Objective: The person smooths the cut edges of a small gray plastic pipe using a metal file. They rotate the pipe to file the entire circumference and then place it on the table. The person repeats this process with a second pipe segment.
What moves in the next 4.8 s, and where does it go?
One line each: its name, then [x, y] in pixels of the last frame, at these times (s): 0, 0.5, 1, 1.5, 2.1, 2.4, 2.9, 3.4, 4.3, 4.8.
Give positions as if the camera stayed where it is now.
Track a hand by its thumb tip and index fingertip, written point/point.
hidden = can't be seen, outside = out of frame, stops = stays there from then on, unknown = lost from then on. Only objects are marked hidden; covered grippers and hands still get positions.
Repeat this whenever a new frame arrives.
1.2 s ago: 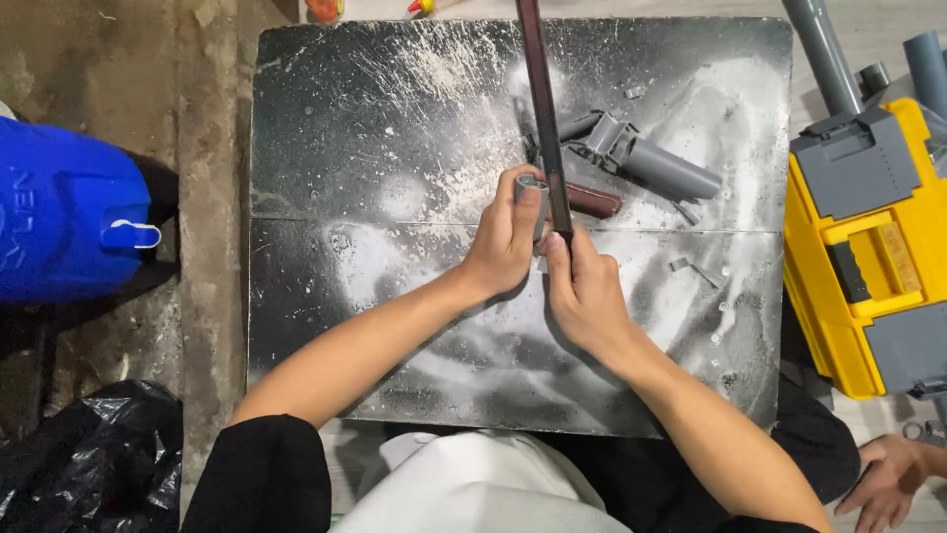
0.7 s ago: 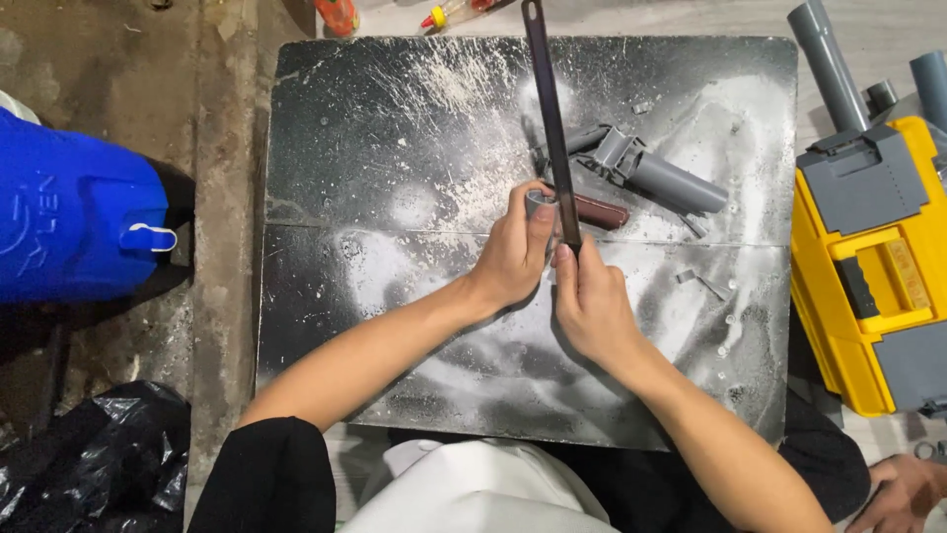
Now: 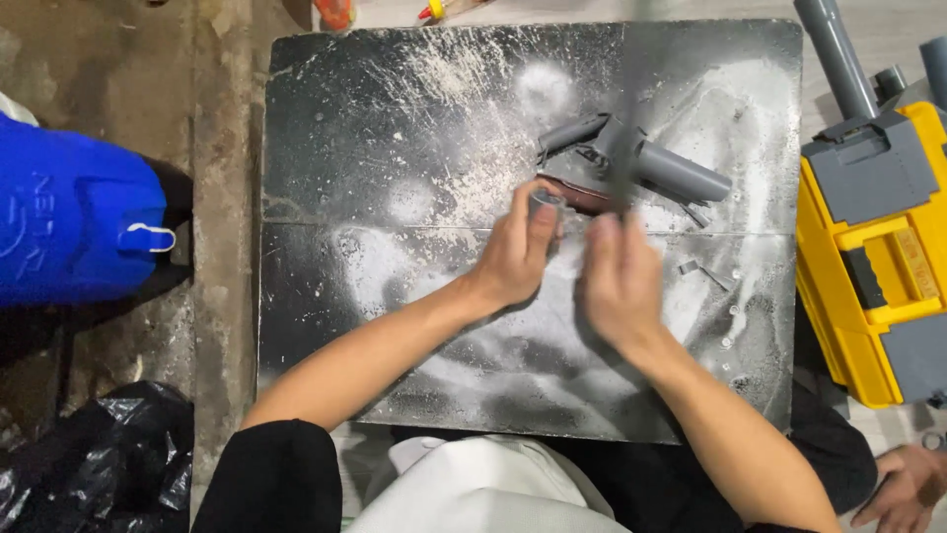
long dark metal file: [627, 107] [562, 134] [539, 136] [540, 136] [622, 125] [563, 129] [544, 135] [539, 136] [543, 137] [564, 127]
left hand: [548, 208]/[562, 193] [538, 215]/[565, 191] [527, 197]/[553, 182] [538, 210]/[554, 196] [540, 213]/[559, 201] [522, 198]/[548, 186] [521, 195]/[547, 183] [519, 195]/[546, 186] [526, 200]/[546, 194] [550, 222]/[563, 206]
right hand: [598, 226]/[585, 239] [559, 240]/[546, 258] [544, 248]/[543, 270] [553, 251]/[549, 267] [601, 228]/[580, 247] [564, 245]/[552, 265] [554, 246]/[542, 268] [551, 248]/[541, 270] [557, 249]/[545, 275] [570, 233]/[557, 258]

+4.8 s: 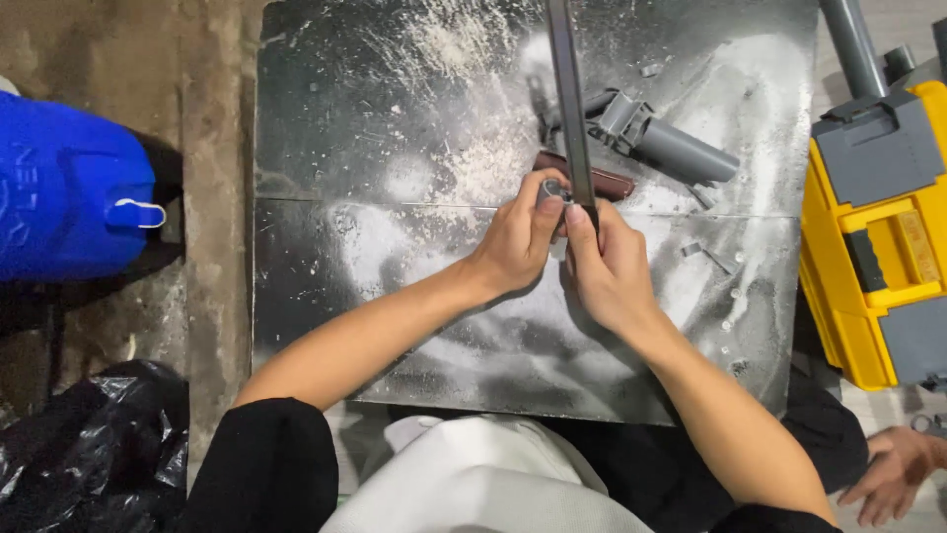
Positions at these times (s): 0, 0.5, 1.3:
small gray plastic pipe: [555, 198] [535, 190] [533, 192]
long dark metal file: [571, 101] [575, 103] [545, 111]
left hand: [554, 200]/[568, 185] [519, 172]/[548, 166] [516, 173]/[546, 164]
right hand: [575, 212]/[561, 238] [578, 215]/[550, 204] [562, 225]/[537, 243]

